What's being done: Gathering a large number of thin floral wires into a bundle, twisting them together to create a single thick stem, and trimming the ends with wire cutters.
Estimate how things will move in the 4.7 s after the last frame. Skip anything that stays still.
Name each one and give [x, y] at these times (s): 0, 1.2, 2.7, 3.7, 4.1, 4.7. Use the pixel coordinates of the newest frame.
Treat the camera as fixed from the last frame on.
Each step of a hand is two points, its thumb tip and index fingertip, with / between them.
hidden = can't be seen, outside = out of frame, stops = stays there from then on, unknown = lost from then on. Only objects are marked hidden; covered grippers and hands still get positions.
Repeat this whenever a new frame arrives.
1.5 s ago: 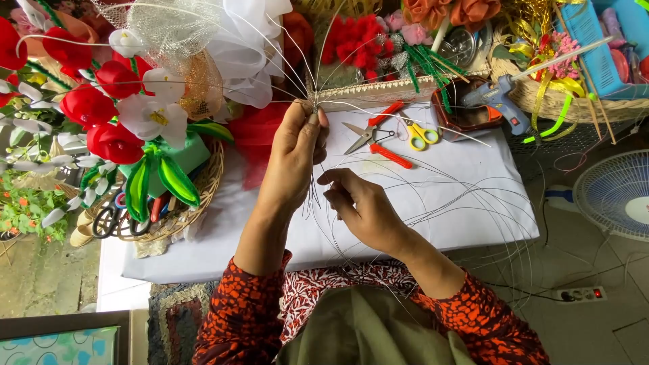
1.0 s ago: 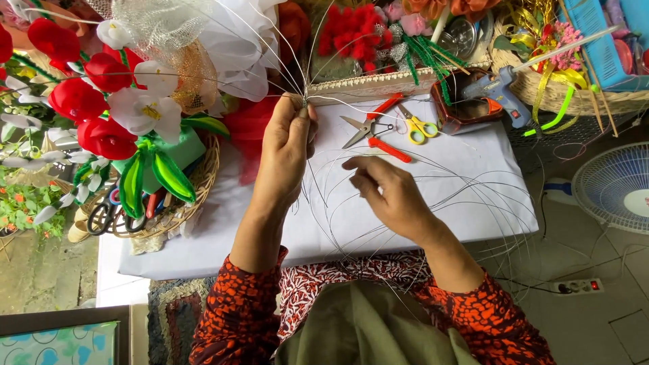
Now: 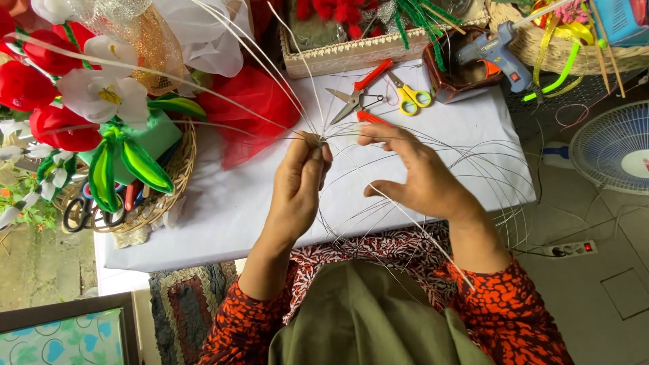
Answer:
bundle of thin floral wires: [320, 140] [304, 150] [257, 134] [289, 169] [300, 170] [251, 167]
left hand: [317, 153]/[331, 159] [297, 162]/[314, 165] [257, 145]/[267, 150] [285, 180]/[292, 188] [296, 178]/[303, 189] [254, 176]/[264, 183]
right hand: [358, 192]/[362, 138] [318, 164]/[320, 144] [392, 109]/[386, 103] [349, 73]/[332, 81] [326, 72]/[318, 88] [435, 146]/[429, 141]

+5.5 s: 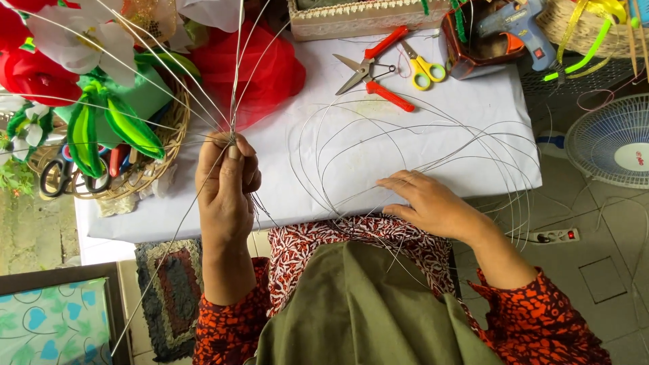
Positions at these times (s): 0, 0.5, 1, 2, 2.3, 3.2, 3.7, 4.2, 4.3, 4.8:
bundle of thin floral wires: [232, 139] [242, 146] [246, 146] [254, 144] [258, 140] [271, 108] [249, 115] [213, 127] [200, 127] [211, 136]
loose coil of thin wire: [411, 167] [406, 162] [422, 138] [427, 160] stops
left hand: [232, 145]/[247, 149] [242, 155]/[257, 159] [249, 156]/[261, 160] [255, 151]/[268, 157] [259, 147]/[271, 153] [271, 123]/[280, 102] [250, 123]/[262, 132] [223, 135]/[235, 146] [207, 136]/[215, 134] [220, 145]/[235, 155]
right hand: [379, 208]/[379, 182] [334, 204]/[320, 176] [374, 106]/[361, 97] [448, 212]/[431, 217] [453, 220]/[444, 225] [427, 181]/[413, 186] [434, 208]/[409, 187] [448, 112]/[432, 94] [443, 123]/[429, 117] [462, 141]/[446, 117]

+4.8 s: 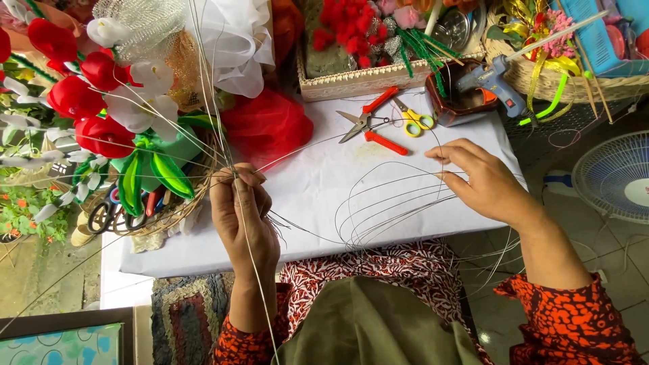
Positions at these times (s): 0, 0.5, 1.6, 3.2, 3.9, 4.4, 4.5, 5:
bundle of thin floral wires: [234, 172] [245, 175] [284, 204] [261, 142] [273, 131] [275, 132] [274, 135] [271, 127]
left hand: [241, 179]/[252, 187] [245, 181]/[259, 187] [282, 214]/[292, 219] [261, 149]/[271, 155] [276, 137]/[285, 142] [283, 138]/[291, 146] [282, 139]/[291, 147] [275, 132]/[283, 139]
right hand: [446, 176]/[429, 156] [428, 107]/[417, 104] [379, 20]/[370, 13] [351, 33]/[344, 23] [301, 187]/[301, 195] [312, 182]/[310, 190] [310, 183]/[311, 189] [302, 191]/[304, 196]

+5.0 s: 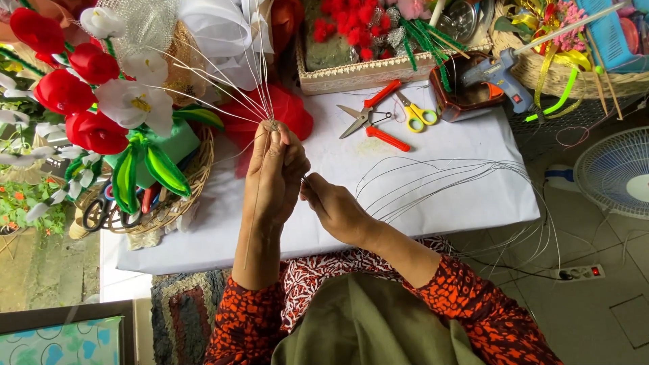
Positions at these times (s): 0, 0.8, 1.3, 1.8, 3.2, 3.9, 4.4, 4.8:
bundle of thin floral wires: [272, 126] [259, 117] [258, 117] [250, 114] [238, 115] [250, 111] [255, 118] [226, 138]
red-handled wire cutters: [366, 118] [366, 118] [364, 119] [371, 99] [323, 194] [320, 187] [322, 179] [317, 167]
left hand: [276, 132]/[285, 140] [264, 125]/[274, 133] [263, 125]/[273, 131] [259, 121]/[265, 132] [240, 117]/[253, 121] [254, 116]/[266, 117] [256, 123]/[269, 127] [228, 144]/[242, 149]
right hand: [304, 192]/[306, 197] [376, 158]/[374, 95] [381, 138]/[370, 98] [384, 127]/[390, 70] [321, 201]/[303, 211] [314, 196]/[308, 206] [319, 187]/[303, 193] [314, 181]/[296, 186]

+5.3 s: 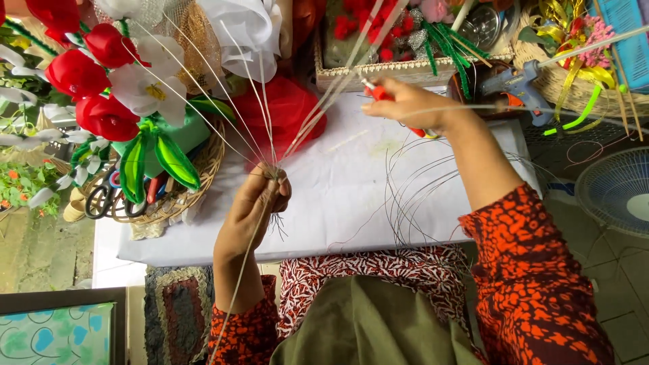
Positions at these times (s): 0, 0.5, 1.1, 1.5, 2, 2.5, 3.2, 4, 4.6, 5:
bundle of thin floral wires: [274, 172] [289, 177] [331, 172] [333, 172] [346, 174] [345, 182] [344, 184] [342, 183] [339, 180] [336, 177]
red-handled wire cutters: [379, 93] [361, 126] [364, 130] stops
left hand: [274, 182]/[285, 191] [285, 183]/[298, 195] [325, 177]/[329, 185] [329, 176]/[332, 191] [341, 177]/[347, 186] [340, 187]/[346, 195] [340, 189]/[345, 195] [338, 191]/[344, 195] [335, 186]/[342, 194] [330, 184]/[338, 192]
right hand: [368, 113]/[368, 99] [346, 151]/[365, 112] [379, 140]/[374, 126] [378, 176]/[380, 175] [394, 184]/[402, 122] [390, 148]/[391, 105] [386, 147]/[388, 110] [385, 149]/[387, 114] [385, 151]/[383, 114] [388, 154]/[386, 125]

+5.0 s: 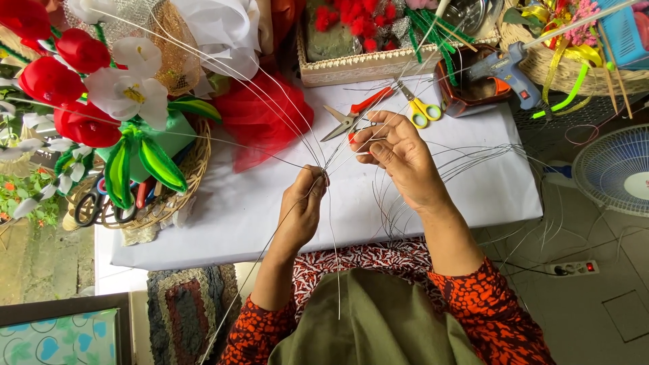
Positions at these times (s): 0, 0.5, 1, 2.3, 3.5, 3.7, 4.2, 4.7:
bundle of thin floral wires: [323, 171] [329, 172] [329, 173] [337, 169] [341, 91] [334, 86] [322, 95] [334, 137]
left hand: [318, 178]/[326, 187] [324, 179]/[330, 187] [323, 181]/[332, 188] [335, 175]/[346, 184] [343, 99]/[360, 98] [341, 95]/[351, 96] [335, 104]/[348, 109] [345, 148]/[363, 161]
right hand: [374, 144]/[371, 115] [355, 161]/[359, 148] [348, 161]/[356, 157] [345, 147]/[352, 132] [359, 155]/[346, 166] [354, 154]/[343, 165] [344, 162]/[334, 167] [341, 194]/[332, 201]

